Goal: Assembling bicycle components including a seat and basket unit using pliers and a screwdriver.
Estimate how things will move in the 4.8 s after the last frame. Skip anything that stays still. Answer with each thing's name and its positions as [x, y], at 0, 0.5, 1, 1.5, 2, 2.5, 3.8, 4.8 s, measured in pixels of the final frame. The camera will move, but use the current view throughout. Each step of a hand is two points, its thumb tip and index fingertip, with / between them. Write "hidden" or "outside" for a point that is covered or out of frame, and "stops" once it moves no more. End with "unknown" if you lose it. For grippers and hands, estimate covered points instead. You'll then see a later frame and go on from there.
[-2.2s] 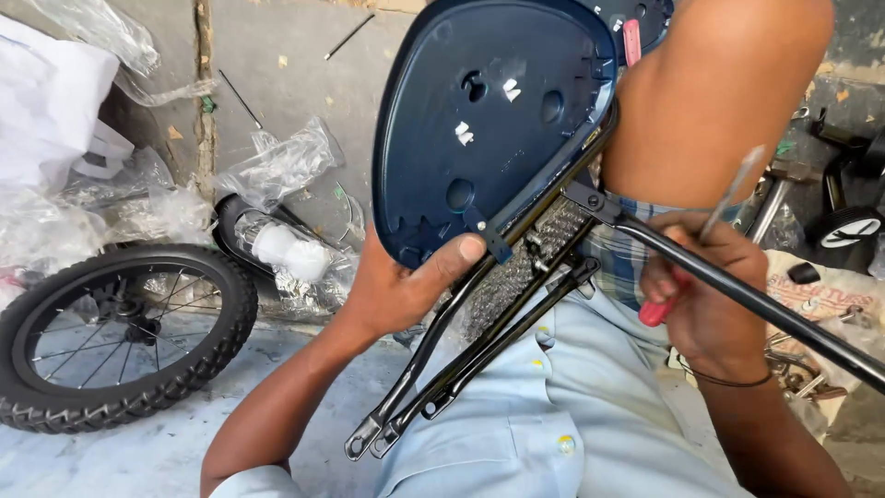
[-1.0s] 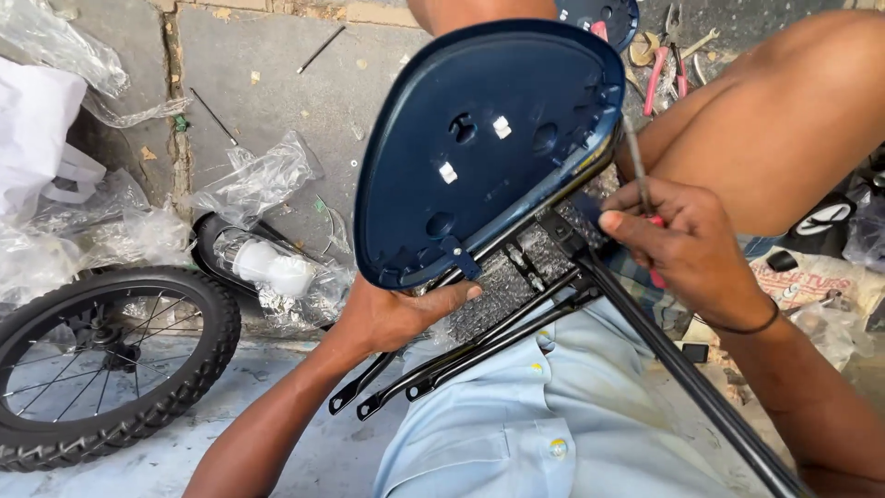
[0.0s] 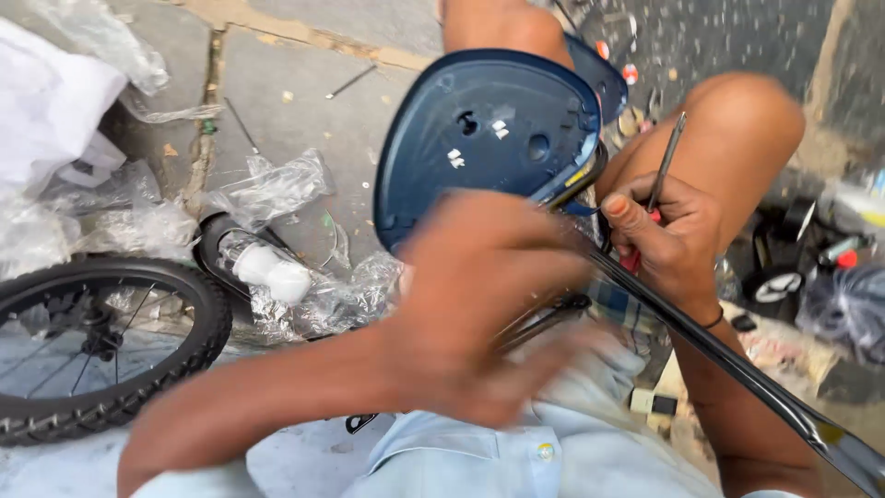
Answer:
blue plastic backrest with black metal carrier rack: [498, 173] [489, 207] [515, 211] [492, 186] [493, 187] [499, 187] [476, 158] [489, 159]
red-handled screwdriver: [653, 205] [605, 201] [619, 193] [677, 224] [626, 273] [680, 250] [613, 102] [600, 96]
left hand: [584, 348]/[569, 272] outside [462, 420]/[395, 389] [655, 219]/[632, 187] [610, 223]/[621, 196] [609, 196]/[597, 184] [545, 220]/[549, 171] [542, 221]/[534, 189]
right hand: [614, 203]/[615, 211] [571, 164]/[601, 186] [593, 165]/[619, 184] [650, 205]/[631, 211] [603, 263]/[618, 248] [647, 225]/[653, 217] [598, 135]/[592, 116] [586, 146]/[584, 99]

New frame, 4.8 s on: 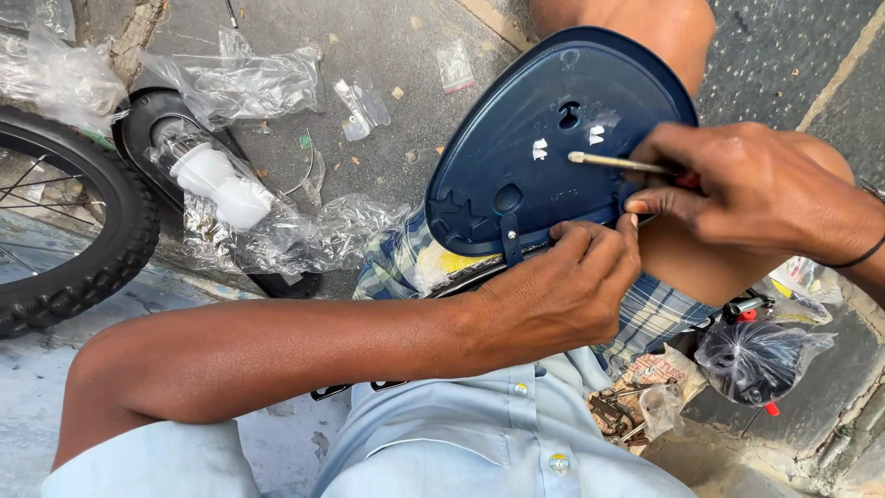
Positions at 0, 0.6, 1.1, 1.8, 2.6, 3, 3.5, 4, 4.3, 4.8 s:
red-handled screwdriver: [671, 173] [737, 176] [790, 189] [778, 192] [760, 232] [755, 240] [749, 242] [766, 226] [767, 227] [757, 224]
small silver screw: hidden [632, 200] [632, 200] [636, 202] [650, 209] [650, 202] [645, 206] [651, 202] [652, 199] [632, 197]
left hand: [585, 272]/[589, 238] [580, 278]/[579, 250] [583, 276]/[602, 234] [588, 275]/[586, 244] [589, 276]/[588, 244] [586, 277]/[577, 254] [588, 275]/[581, 248] [590, 271]/[581, 247] [588, 270]/[582, 245] [594, 274]/[591, 246]
right hand: [637, 211]/[651, 166] [725, 219]/[740, 143] outside/[876, 169] [879, 198]/[852, 178] [771, 248]/[884, 174] [759, 258]/[792, 245] [762, 257]/[790, 245] [797, 245]/[831, 218] [796, 250]/[830, 221] [729, 227]/[723, 222]

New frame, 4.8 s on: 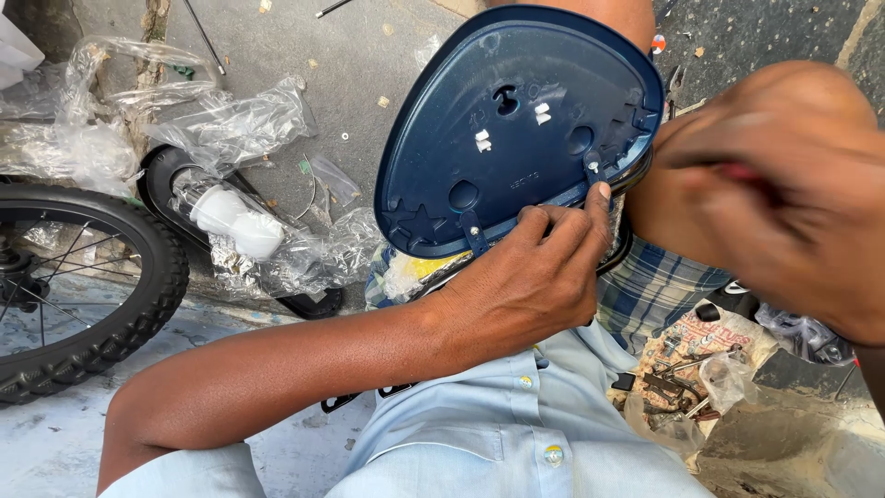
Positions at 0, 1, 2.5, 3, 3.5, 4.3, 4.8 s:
red-handled screwdriver: [733, 173] [691, 174] [743, 218] [696, 236] [695, 233] [658, 170] [644, 204]
left hand: [562, 255]/[554, 226] [560, 267]/[547, 248] [554, 261]/[542, 242] [557, 259]/[536, 251] [556, 259]/[542, 247] [559, 260]/[552, 232] [554, 274]/[539, 255]
right hand: [702, 181]/[698, 177] [618, 188]/[614, 174] [813, 249]/[809, 229] [722, 287]/[778, 254] [708, 290]/[770, 259] [622, 155]/[627, 132] [575, 150]/[583, 143]

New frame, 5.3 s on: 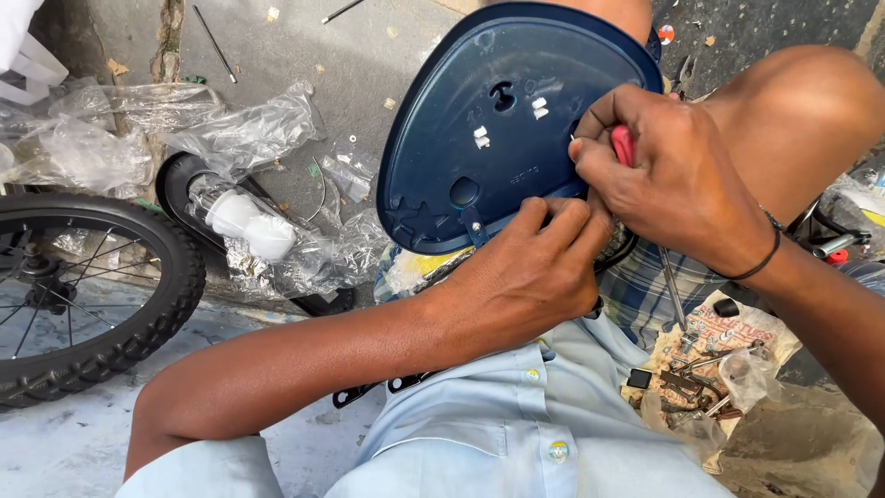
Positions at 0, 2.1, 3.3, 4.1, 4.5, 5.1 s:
red-handled screwdriver: [643, 205] [731, 167] [686, 194] [698, 187] [691, 188] [712, 179]
small silver screw: [573, 137] [591, 171] [594, 171] stops
left hand: [555, 275]/[542, 254] [559, 257]/[550, 232] [560, 264]/[549, 243] [561, 260]/[552, 230] [560, 269]/[557, 235] [558, 263]/[562, 224]
right hand: [583, 144]/[595, 141] [827, 171]/[790, 150] [686, 228]/[719, 166] [685, 208]/[803, 69] [678, 215]/[705, 86] [687, 204]/[739, 73]

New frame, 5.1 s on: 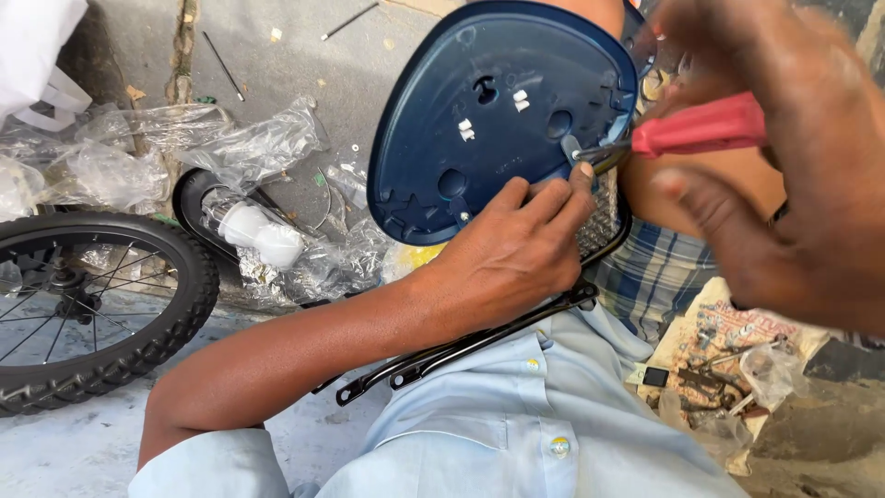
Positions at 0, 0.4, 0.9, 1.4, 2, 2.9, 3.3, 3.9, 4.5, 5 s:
blue plastic backrest with black metal carrier rack: [495, 166] [484, 167] [489, 168] [462, 159] stops
red-handled screwdriver: [661, 137] [648, 143] [674, 139] [790, 161] [756, 139] [680, 126] [674, 143] [610, 137] [598, 129] [594, 139]
left hand: [548, 246]/[549, 206] [541, 244]/[528, 224] [545, 248]/[538, 218] [627, 189]/[647, 87] [720, 151]/[720, 92] [654, 150]/[657, 129] [584, 170]/[596, 150] [569, 166]/[585, 126] [528, 164]/[575, 105] [537, 168]/[566, 127]
right hand: [650, 168]/[659, 25] [646, 165]/[683, 32] [626, 164]/[697, 7] [737, 181]/[827, 89] [774, 118]/[755, 85] [753, 107]/[733, 79] [797, 158]/outside [598, 155]/[642, 62] [610, 183]/[659, 91] [577, 167]/[616, 76]

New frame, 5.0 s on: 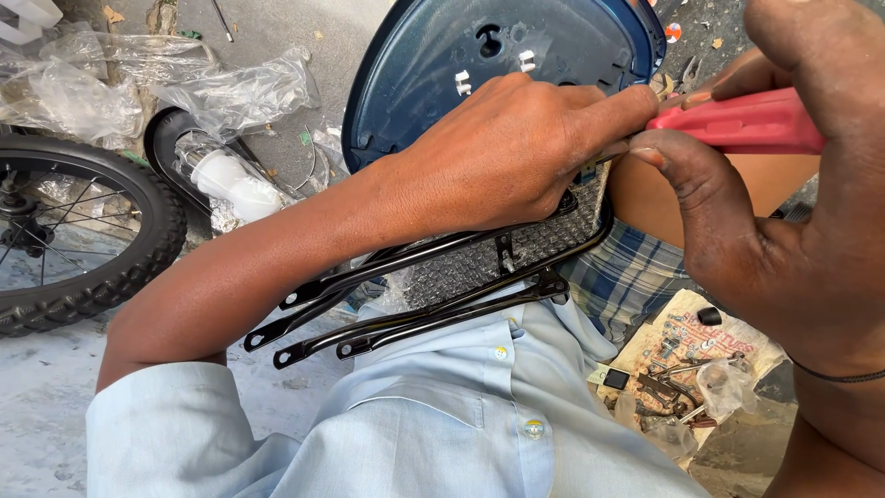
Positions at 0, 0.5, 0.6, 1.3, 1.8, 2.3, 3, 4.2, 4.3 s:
blue plastic backrest with black metal carrier rack: [495, 131] [495, 131] [495, 131] [495, 131] [495, 131] [495, 131] [507, 153] [359, 195] [333, 192]
red-handled screwdriver: [678, 127] [660, 138] [655, 137] [659, 145] [653, 156] [664, 146] [828, 231] [824, 372] hidden
small silver screw: hidden hidden hidden hidden hidden hidden [614, 151] [501, 207] [481, 200]
left hand: [593, 156]/[639, 114] [587, 159]/[649, 114] [619, 167]/[636, 124] [608, 162]/[677, 99] [616, 160]/[643, 135] [623, 155]/[661, 110] outside outside/[578, 24] outside/[552, 28]
right hand: [657, 154]/[751, 49] [648, 149]/outside [628, 145]/outside [672, 154]/[664, 77] [655, 165]/[639, 90] [651, 162]/[695, 38] [750, 171]/[772, 125] [823, 327]/[799, 316] [823, 330]/[800, 324]

